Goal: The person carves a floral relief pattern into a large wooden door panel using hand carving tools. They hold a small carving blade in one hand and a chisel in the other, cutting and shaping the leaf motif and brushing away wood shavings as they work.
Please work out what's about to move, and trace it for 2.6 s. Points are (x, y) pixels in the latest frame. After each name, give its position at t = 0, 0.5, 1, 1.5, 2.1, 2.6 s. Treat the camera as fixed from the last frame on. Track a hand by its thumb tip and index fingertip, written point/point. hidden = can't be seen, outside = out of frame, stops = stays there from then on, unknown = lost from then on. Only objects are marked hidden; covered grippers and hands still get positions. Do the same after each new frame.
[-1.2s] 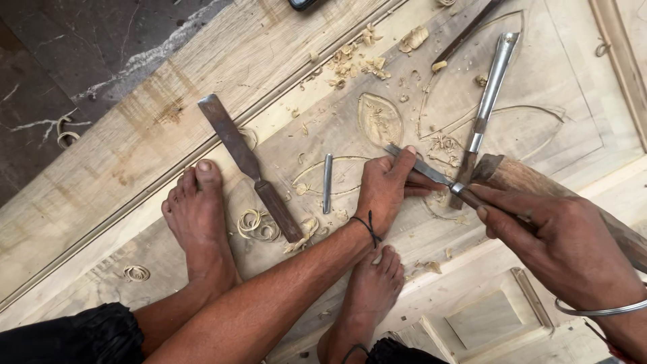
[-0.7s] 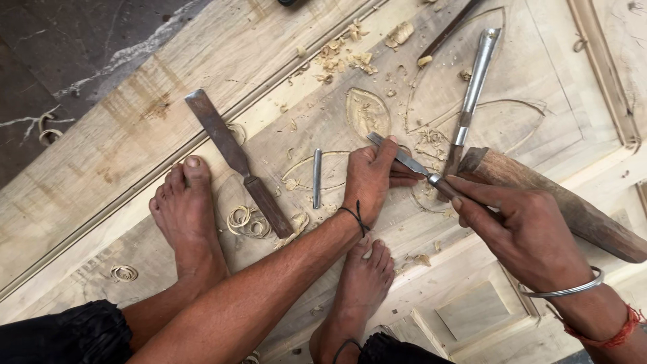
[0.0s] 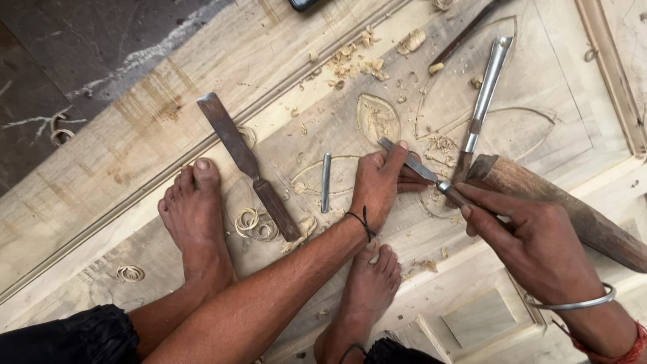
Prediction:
small flat chisel with dark wooden handle: (441, 184) (430, 206) (426, 205) stops
left hand: (403, 144)/(418, 165) (413, 156)/(424, 181) (406, 154)/(418, 182) (404, 152)/(418, 179) stops
right hand: (469, 217)/(467, 194) (450, 255)/(445, 217) (439, 251)/(436, 212) (439, 248)/(434, 209) (437, 241)/(434, 203) (436, 244)/(431, 204)

